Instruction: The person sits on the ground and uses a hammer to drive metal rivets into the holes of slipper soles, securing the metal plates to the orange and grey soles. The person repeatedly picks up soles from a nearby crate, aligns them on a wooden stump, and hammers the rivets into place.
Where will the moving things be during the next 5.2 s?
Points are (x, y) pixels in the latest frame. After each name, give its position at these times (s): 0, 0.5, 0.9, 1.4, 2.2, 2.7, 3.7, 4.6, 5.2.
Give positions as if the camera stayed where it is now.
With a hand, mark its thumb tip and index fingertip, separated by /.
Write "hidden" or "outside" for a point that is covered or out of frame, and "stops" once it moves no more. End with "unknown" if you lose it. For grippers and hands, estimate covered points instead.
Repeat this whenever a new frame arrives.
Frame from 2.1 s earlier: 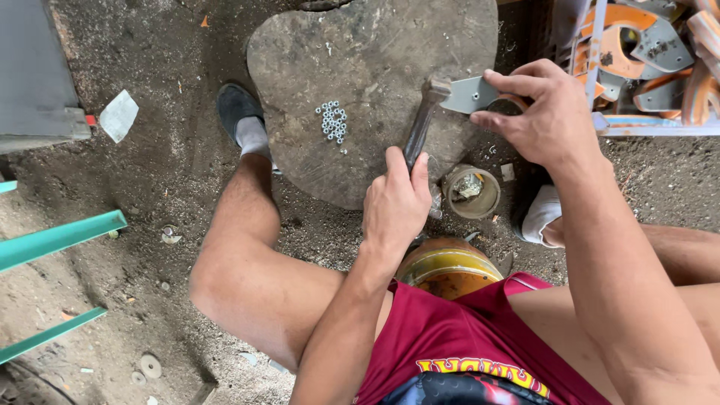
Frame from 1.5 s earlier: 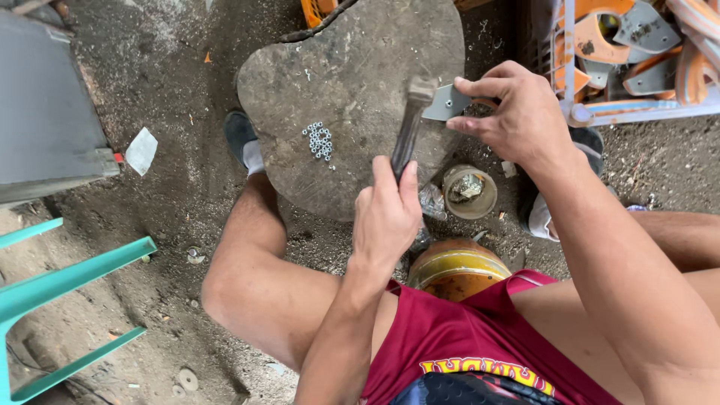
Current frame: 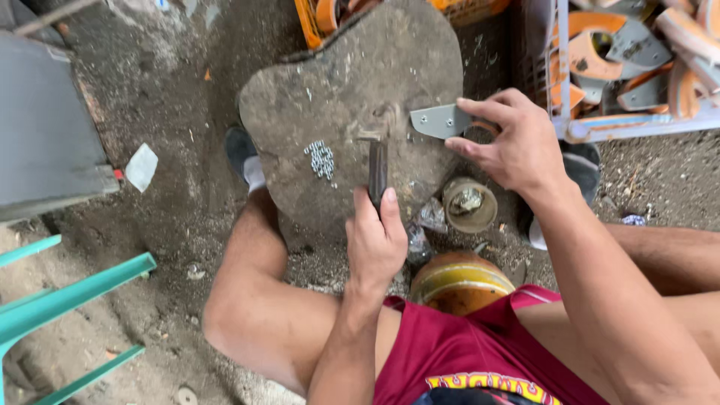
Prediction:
metal hammer: (378, 161) (397, 158) (399, 158) (402, 155) (386, 162) (406, 163) (426, 145) (409, 161) (409, 162)
curved pale orange sole piece with grey plate: hidden (589, 39) (571, 41) (667, 60) (459, 145) (450, 139) (439, 139) stops
left hand: (391, 193)/(382, 196) (401, 189)/(389, 195) (403, 190)/(390, 195) (406, 190)/(391, 193) (396, 192)/(391, 196) (409, 193)/(393, 198) (424, 214)/(418, 218) (412, 194)/(393, 198) (413, 195)/(394, 198)

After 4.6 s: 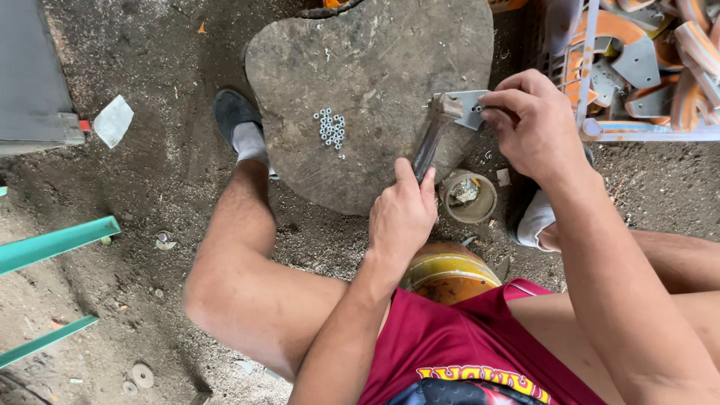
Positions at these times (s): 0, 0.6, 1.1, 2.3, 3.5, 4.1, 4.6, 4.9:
metal hammer: (431, 138) (431, 139) (440, 132) (458, 121) (416, 137) (414, 159) (434, 119) (419, 152)
curved pale orange sole piece with grey plate: (488, 108) (490, 108) (498, 103) (503, 102) (500, 102) (523, 114) (497, 109) (516, 120)
left hand: (432, 172)/(410, 176) (433, 173)/(411, 176) (440, 172)/(421, 171) (457, 179)/(438, 181) (422, 168)/(405, 173) (423, 171)/(402, 172) (419, 182)/(404, 165) (423, 171)/(403, 177)
right hand: (490, 115)/(487, 101) (486, 115)/(480, 100) (505, 118)/(507, 89) (512, 111)/(509, 95) (520, 110)/(511, 91) (395, 116)/(397, 109) (340, 110)/(329, 104) (384, 94)/(381, 87)

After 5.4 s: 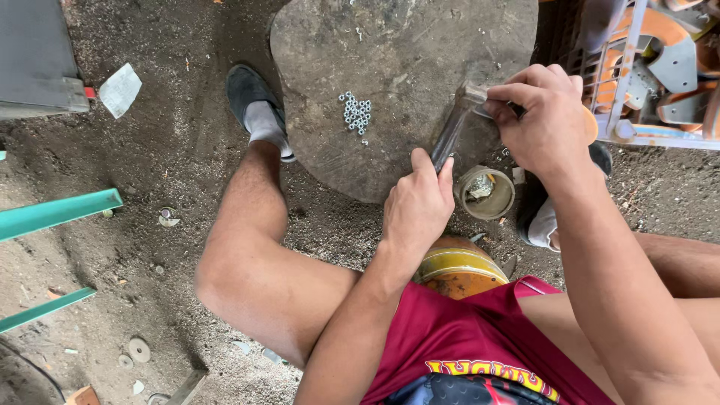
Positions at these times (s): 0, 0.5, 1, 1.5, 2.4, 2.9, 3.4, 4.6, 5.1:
metal hammer: (451, 129) (452, 128) (504, 126) (465, 122) (461, 127) (388, 116) (411, 126) (428, 132) (447, 125)
curved pale orange sole piece with grey plate: (529, 104) (529, 102) (537, 109) (536, 102) (538, 104) (596, 39) hidden hidden hidden
curved bright orange sole piece with light grey plate: hidden hidden hidden hidden hidden hidden hidden (542, 117) (524, 99)
left hand: (450, 161)/(427, 167) (450, 161)/(427, 167) (482, 180)/(465, 172) (471, 188)/(458, 192) (465, 168)/(445, 168) (397, 166)/(392, 187) (415, 169)/(405, 188) (432, 166)/(418, 176) (445, 163)/(428, 169)
right hand: (497, 108)/(495, 101) (506, 112)/(511, 82) (508, 122)/(516, 90) (509, 127)/(521, 84) (513, 126)/(524, 83) (552, 59)/outside (667, 6)/outside (520, 128)/(552, 113) (504, 114)/(517, 83)

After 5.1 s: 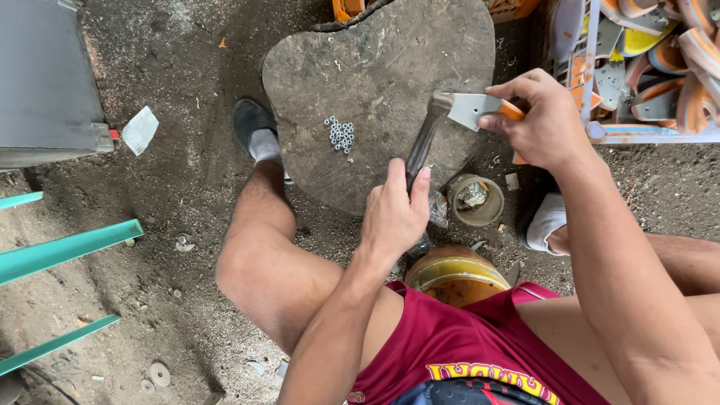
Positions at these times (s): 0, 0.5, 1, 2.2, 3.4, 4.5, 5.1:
metal hammer: (425, 136) (434, 136) (433, 135) (429, 139) (432, 133) (430, 135) (449, 131)
left hand: (425, 171)/(411, 178) (430, 170)/(410, 171) (432, 170)/(411, 171) (431, 172)/(407, 165) (429, 169)/(407, 171) (427, 170)/(406, 172) (449, 169)/(431, 175)
right hand: (481, 124)/(491, 94) (490, 116)/(490, 90) (494, 113)/(487, 109) (423, 160)/(409, 145) (495, 105)/(491, 98) (498, 115)/(497, 87) (503, 108)/(494, 87)

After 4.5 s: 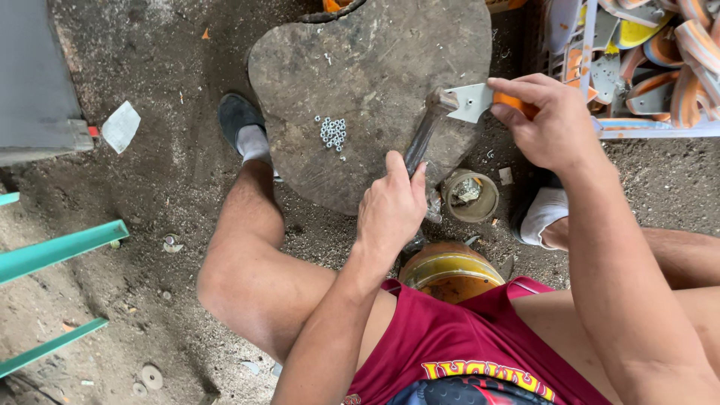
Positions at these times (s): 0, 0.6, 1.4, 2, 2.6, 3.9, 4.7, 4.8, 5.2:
metal hammer: (425, 132) (444, 128) (440, 132) (439, 134) (438, 136) (407, 188) (427, 130) (428, 137) (444, 149)
curved bright orange sole piece with light grey plate: (494, 98) (491, 98) (493, 96) (481, 98) (483, 100) (490, 96) (490, 94) (490, 100) (479, 102)
left hand: (423, 167)/(400, 170) (445, 167)/(426, 173) (444, 169)/(425, 176) (442, 173)/(421, 171) (441, 173)/(421, 171) (460, 183)/(448, 179) (436, 174)/(420, 177) (433, 180)/(416, 182) (439, 185)/(418, 192)
right hand: (495, 111)/(493, 82) (500, 104)/(491, 83) (499, 106)/(492, 82) (481, 111)/(479, 101) (483, 109)/(482, 96) (502, 108)/(499, 87) (502, 108)/(499, 85) (500, 108)/(498, 84) (479, 93)/(463, 78)

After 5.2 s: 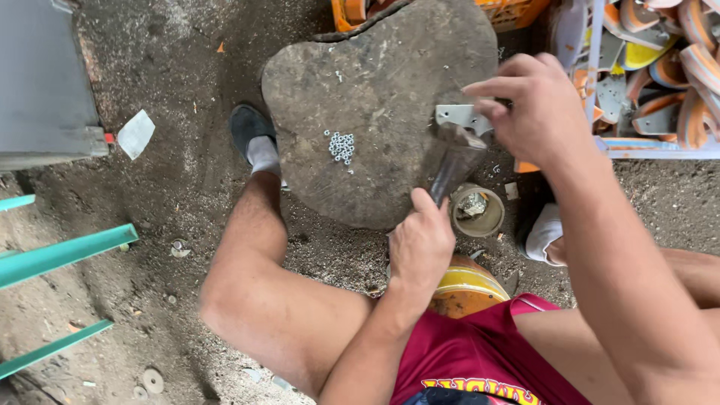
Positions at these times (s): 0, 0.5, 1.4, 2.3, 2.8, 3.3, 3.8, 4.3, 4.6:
metal hammer: (451, 164) (454, 165) (442, 151) (456, 137) (441, 159) (442, 151) (443, 150) (438, 147) (455, 142)
curved bright orange sole piece with light grey plate: (486, 120) (495, 136) (515, 122) (517, 119) (552, 133) (501, 127) (502, 124) (507, 118) (511, 125)
left hand: (446, 200)/(425, 206) (450, 201)/(428, 208) (440, 186)/(421, 189) (443, 198)/(432, 193) (444, 188)/(425, 192) (444, 185)/(422, 191) (443, 185)/(422, 190) (441, 182)/(420, 187) (453, 192)/(435, 191)
right hand: (486, 111)/(470, 96) (471, 91)/(459, 89) (515, 140)/(510, 105) (337, 132)/(333, 126) (405, 109)/(407, 101) (485, 129)/(483, 119) (483, 129)/(480, 119) (487, 143)/(493, 100) (489, 144)/(496, 105)

